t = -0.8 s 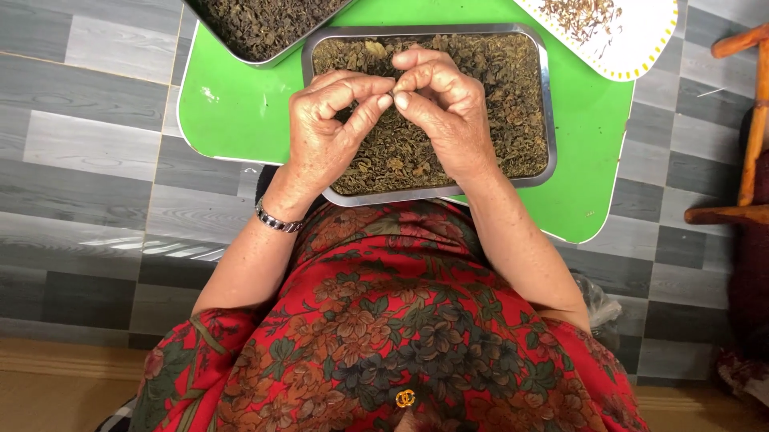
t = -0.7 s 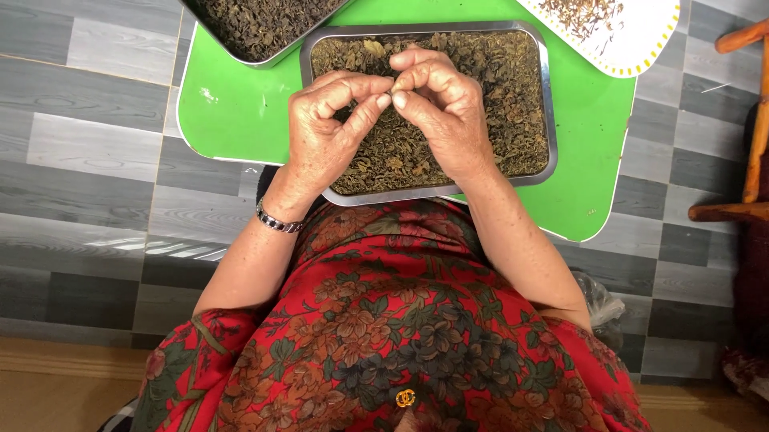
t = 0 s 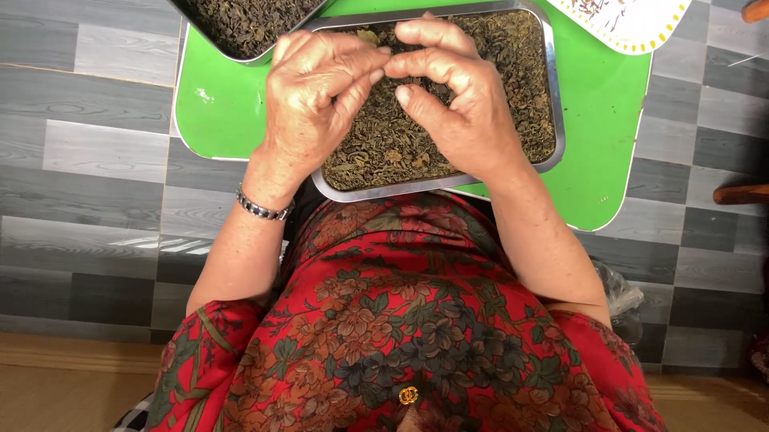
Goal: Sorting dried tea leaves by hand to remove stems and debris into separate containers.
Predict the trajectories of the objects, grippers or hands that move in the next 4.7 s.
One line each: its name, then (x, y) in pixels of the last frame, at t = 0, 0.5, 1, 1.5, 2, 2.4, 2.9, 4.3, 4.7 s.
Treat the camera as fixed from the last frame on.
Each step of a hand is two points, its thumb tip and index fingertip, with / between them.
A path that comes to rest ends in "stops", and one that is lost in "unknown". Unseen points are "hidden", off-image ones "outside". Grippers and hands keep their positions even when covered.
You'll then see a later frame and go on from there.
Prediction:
left hand: (383, 67)/(387, 56) (303, 23)/(303, 29) (324, 51)/(342, 55) (403, 122)/(394, 94) (349, 81)/(355, 89) (369, 114)/(365, 98) (355, 88)/(352, 86) (344, 77)/(339, 76) (330, 67)/(337, 59)
right hand: (400, 91)/(388, 69) (413, 95)/(406, 81) (413, 108)/(407, 99) (412, 89)/(409, 89) (416, 95)/(395, 101) (402, 100)/(382, 109) (439, 80)/(440, 77) (367, 113)/(369, 104) (378, 86)/(378, 88)

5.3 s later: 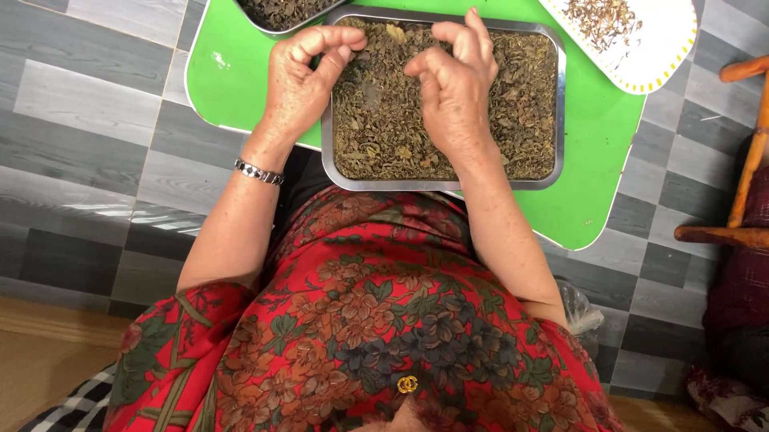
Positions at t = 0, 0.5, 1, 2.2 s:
left hand: (349, 46)/(362, 35) (351, 48)/(362, 42) (391, 84)/(388, 74) (370, 92)/(367, 96)
right hand: (428, 70)/(413, 75) (418, 82)/(390, 94) (439, 81)/(432, 80) (432, 89)/(430, 79)

